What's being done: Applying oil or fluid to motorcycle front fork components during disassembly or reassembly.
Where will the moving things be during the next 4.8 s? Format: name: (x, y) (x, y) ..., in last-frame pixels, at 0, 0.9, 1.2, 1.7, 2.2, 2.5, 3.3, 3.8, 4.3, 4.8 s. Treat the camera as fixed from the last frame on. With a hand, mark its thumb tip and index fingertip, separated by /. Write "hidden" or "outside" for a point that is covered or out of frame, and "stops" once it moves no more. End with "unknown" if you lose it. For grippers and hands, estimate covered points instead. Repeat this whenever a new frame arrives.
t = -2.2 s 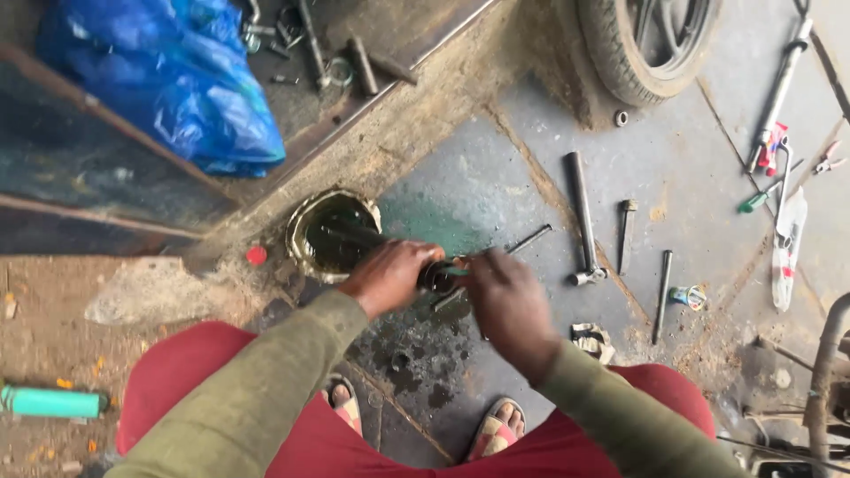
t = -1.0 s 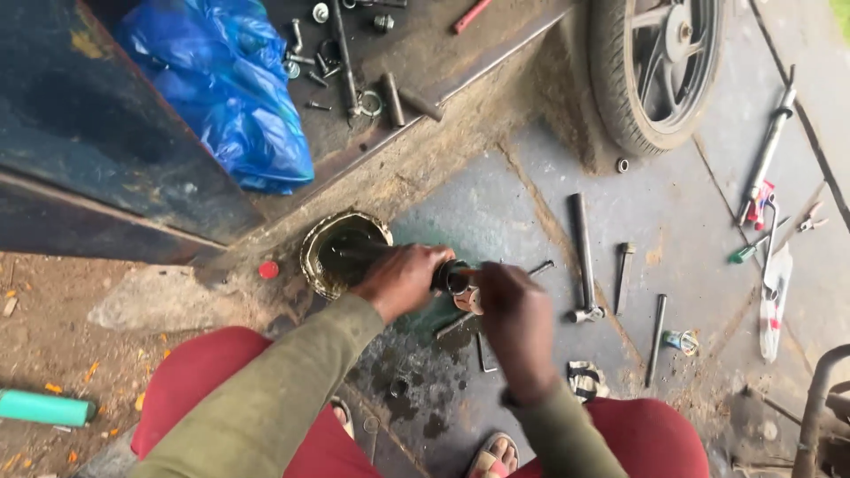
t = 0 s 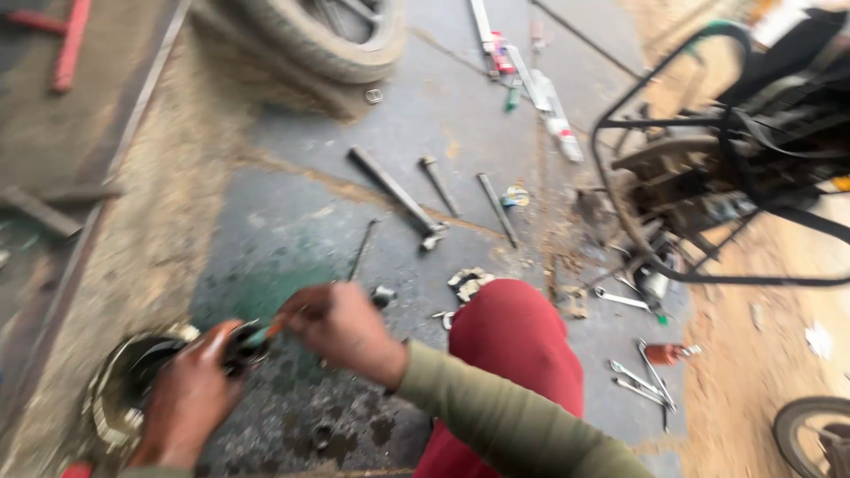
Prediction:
black fork outer tube: (206, 356) (247, 340) (217, 343) (229, 346) (236, 353) (216, 352) (217, 358) (210, 355) (222, 353) (231, 338)
small orange and green brush: (271, 329) hidden hidden (257, 339) (243, 330) (234, 325) (206, 359) (183, 343) (203, 344) (217, 347)
left hand: (244, 370)/(239, 329) (268, 351)/(255, 315) (252, 345)/(244, 316) (266, 343)/(245, 313) (273, 354)/(260, 319) (253, 366)/(233, 325) (238, 367)/(237, 323) (238, 356)/(230, 320) (254, 357)/(216, 325) (263, 339)/(224, 306)
right hand: (282, 328)/(280, 323) (276, 327)/(282, 338) (288, 317)/(307, 341) (300, 298)/(300, 322) (282, 308)/(279, 316) (298, 302)/(287, 315) (272, 330)/(256, 326) (257, 318)/(250, 314) (257, 314)/(268, 313) (256, 310)/(275, 304)

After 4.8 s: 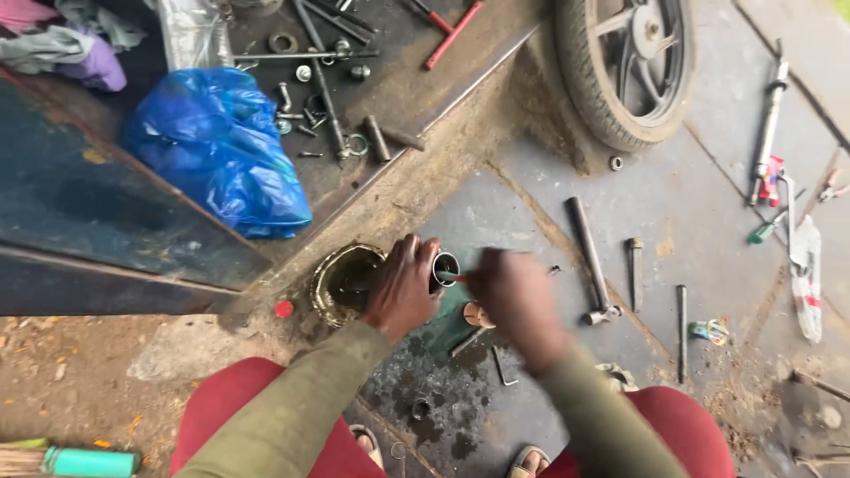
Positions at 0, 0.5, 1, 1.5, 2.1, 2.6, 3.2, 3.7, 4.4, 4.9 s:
black fork outer tube: (422, 272) (422, 268) (405, 270) (417, 272) (405, 272) (407, 262) (411, 250) (418, 244) (416, 248) (421, 254)
small orange and green brush: (462, 278) (466, 273) (474, 269) (482, 265) (562, 244) (463, 215) stops
off-white squeeze bottle: (477, 315) (477, 315) (477, 315) (477, 315) (477, 315) (477, 315) (497, 238) (539, 229) (570, 240) (551, 267)
left hand: (440, 289)/(435, 246) (436, 283)/(436, 247) (430, 284)/(437, 255) (434, 279)/(432, 249) (418, 286)/(422, 251) (419, 283)/(411, 239) (421, 270)/(410, 228) (430, 264)/(411, 217) (428, 276)/(417, 219) (431, 279)/(420, 226)
right hand: (470, 266)/(484, 272) (482, 273)/(476, 265) (445, 268)/(443, 273) (505, 266)/(489, 267) (621, 243)/(610, 244) (488, 253)/(501, 243) (497, 218)/(475, 230) (531, 265)/(564, 205) (558, 270)/(601, 223) (541, 302)/(578, 236)

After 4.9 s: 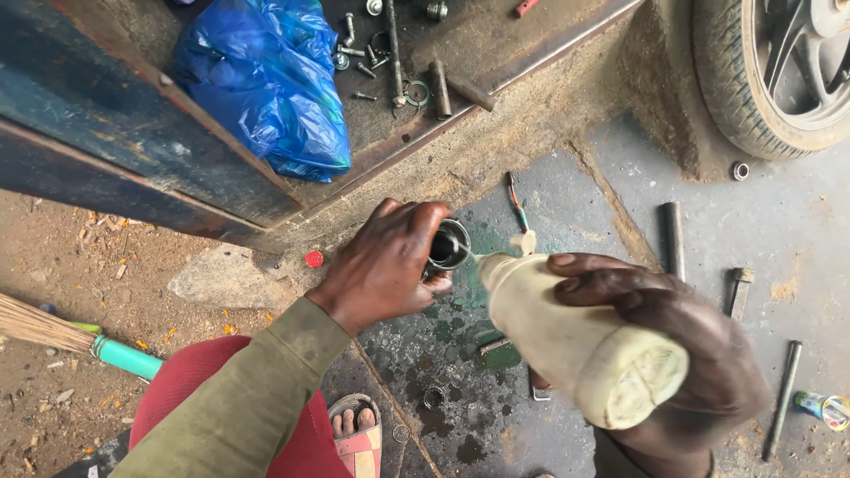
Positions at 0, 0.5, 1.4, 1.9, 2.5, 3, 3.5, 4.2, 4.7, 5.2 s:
black fork outer tube: (442, 247) (442, 248) (433, 266) (415, 274) (431, 278) (433, 277) (428, 278) (426, 256) (414, 251) (405, 243)
off-white squeeze bottle: (582, 335) (587, 321) (628, 330) (603, 301) (546, 321) (544, 334) (570, 348) (609, 304) (625, 314) (629, 315)
left hand: (449, 278)/(446, 212) (446, 279)/(447, 219) (432, 306)/(454, 246) (414, 305)/(454, 263) (416, 305)/(451, 265) (411, 299)/(452, 264) (414, 303)/(450, 265) (440, 301)/(447, 232) (432, 294)/(442, 222) (431, 270)/(407, 218)
right hand: (563, 368)/(649, 286) (545, 354)/(618, 276) (629, 313)/(682, 275) (585, 338)/(659, 242) (507, 351)/(553, 276) (513, 359)/(547, 297) (580, 388)/(615, 288) (591, 317)/(691, 248) (623, 336)/(719, 270) (613, 330)/(750, 283)

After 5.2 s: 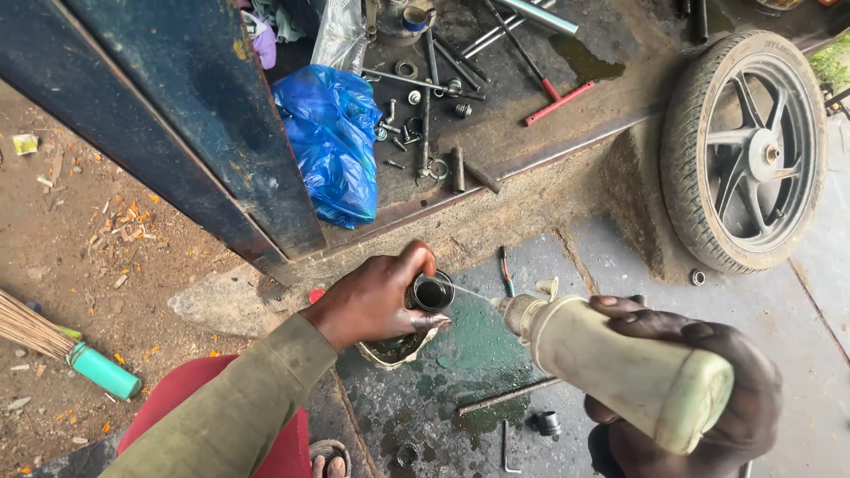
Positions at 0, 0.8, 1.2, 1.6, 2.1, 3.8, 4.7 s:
black fork outer tube: (425, 299) (408, 298) (417, 293) (398, 270) (404, 271) (505, 199) (498, 292)
off-white squeeze bottle: (619, 364) (582, 355) (609, 353) (512, 338) (534, 290) outside (535, 472)
left hand: (445, 325)/(430, 278) (433, 273)/(432, 223) (437, 268)/(427, 220) (414, 219)/(388, 191) (411, 227)/(392, 183) (428, 136)/(433, 136) (434, 279)/(408, 260)
right hand: (606, 377)/(702, 345) (571, 349)/(631, 305) (587, 355)/(658, 311) (486, 357)/(512, 313) (525, 300)/(554, 267) outside (528, 475)/(537, 473)

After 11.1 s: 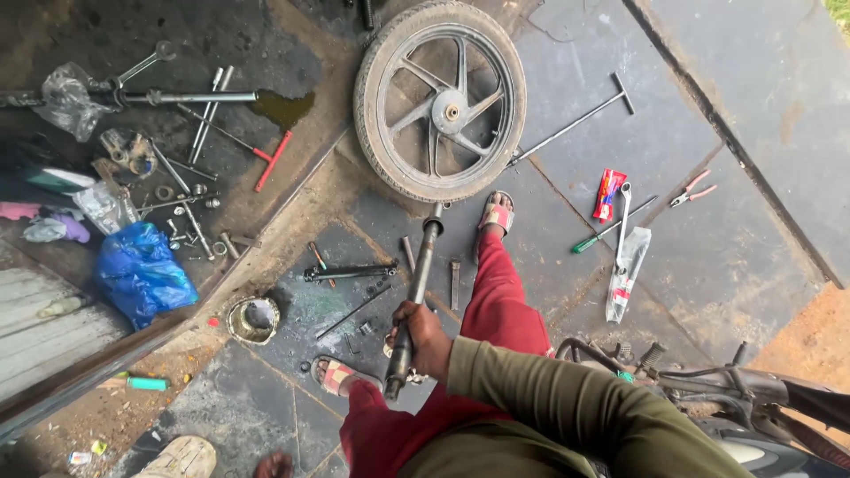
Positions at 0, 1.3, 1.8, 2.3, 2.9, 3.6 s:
chrome fork inner tube: (414, 303) (430, 334) (353, 379) (354, 326) outside outside
black fork seal ring: (433, 226) (292, 322) (209, 387) (236, 418) (195, 390) (143, 355)
left hand: (291, 455)/(278, 452) (281, 341)/(305, 329) (172, 399)/(181, 394) (230, 408)/(224, 404) outside outside
right hand: (399, 312)/(400, 314) (471, 360)/(462, 351) (483, 384)/(454, 369) (463, 310)/(437, 299) outside/(181, 477) (167, 450)/(158, 431)

